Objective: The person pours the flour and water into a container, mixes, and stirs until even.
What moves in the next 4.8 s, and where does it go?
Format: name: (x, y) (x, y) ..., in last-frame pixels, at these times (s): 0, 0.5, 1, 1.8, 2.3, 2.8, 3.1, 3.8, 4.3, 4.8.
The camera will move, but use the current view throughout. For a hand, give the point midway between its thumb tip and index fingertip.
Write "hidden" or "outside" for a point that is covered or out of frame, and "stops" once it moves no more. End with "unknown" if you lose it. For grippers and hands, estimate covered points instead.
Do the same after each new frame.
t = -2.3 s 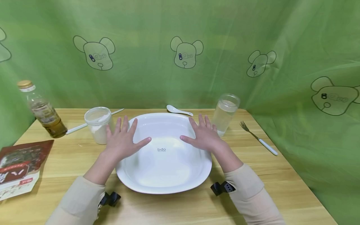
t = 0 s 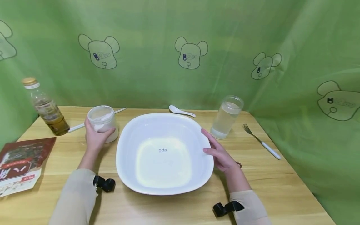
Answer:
clear plastic jar of flour: (103, 123) (104, 119) (116, 107) (134, 115) (141, 118) (144, 122) stops
left hand: (112, 121) (113, 118) (124, 110) (141, 115) (147, 117) (151, 119) (153, 120) (155, 121) stops

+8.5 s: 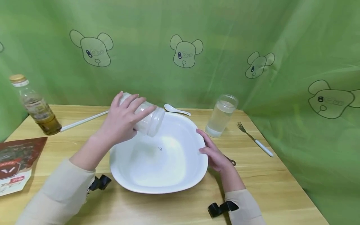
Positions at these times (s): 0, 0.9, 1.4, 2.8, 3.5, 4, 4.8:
clear plastic jar of flour: (145, 117) (146, 119) (143, 124) (95, 125) stops
left hand: (155, 118) (155, 120) (152, 122) (104, 121) (104, 125) (95, 120) (127, 132)
right hand: (207, 139) (207, 139) (206, 139) (207, 139) (207, 139) (207, 138) (235, 111)

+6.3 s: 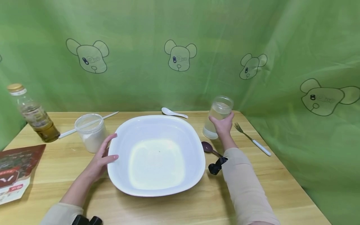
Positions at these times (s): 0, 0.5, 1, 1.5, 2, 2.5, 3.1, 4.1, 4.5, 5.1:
tall glass jar of water: (218, 117) (219, 117) (215, 117) (213, 123) (211, 128) (207, 131) (205, 133) (202, 134) stops
right hand: (227, 113) (227, 112) (224, 112) (221, 116) (218, 122) (215, 126) (212, 128) (209, 130) stops

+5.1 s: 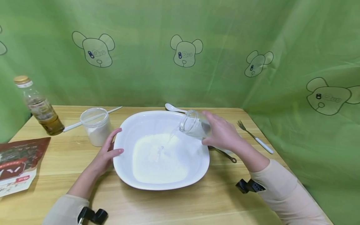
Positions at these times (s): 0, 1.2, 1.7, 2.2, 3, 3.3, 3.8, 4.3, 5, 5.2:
tall glass jar of water: (204, 129) (205, 130) (208, 128) (220, 120) (224, 111) (223, 113) stops
right hand: (211, 126) (211, 127) (215, 124) (227, 114) (233, 105) (232, 106) (232, 109) (232, 114) (235, 148) (236, 153)

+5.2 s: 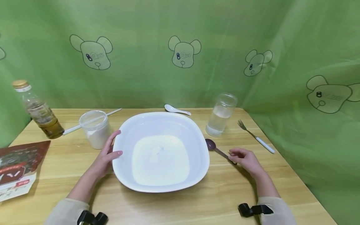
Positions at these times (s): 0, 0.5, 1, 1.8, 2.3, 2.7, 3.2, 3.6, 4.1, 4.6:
dark brown measuring spoon: (219, 151) (220, 151) (221, 151) (229, 127) (195, 127) (173, 132) (163, 139) (165, 142) (165, 141) (170, 150)
right hand: (237, 153) (238, 157) (239, 157) (254, 135) (223, 125) (197, 127) (186, 133) (185, 136) (185, 137) (190, 144)

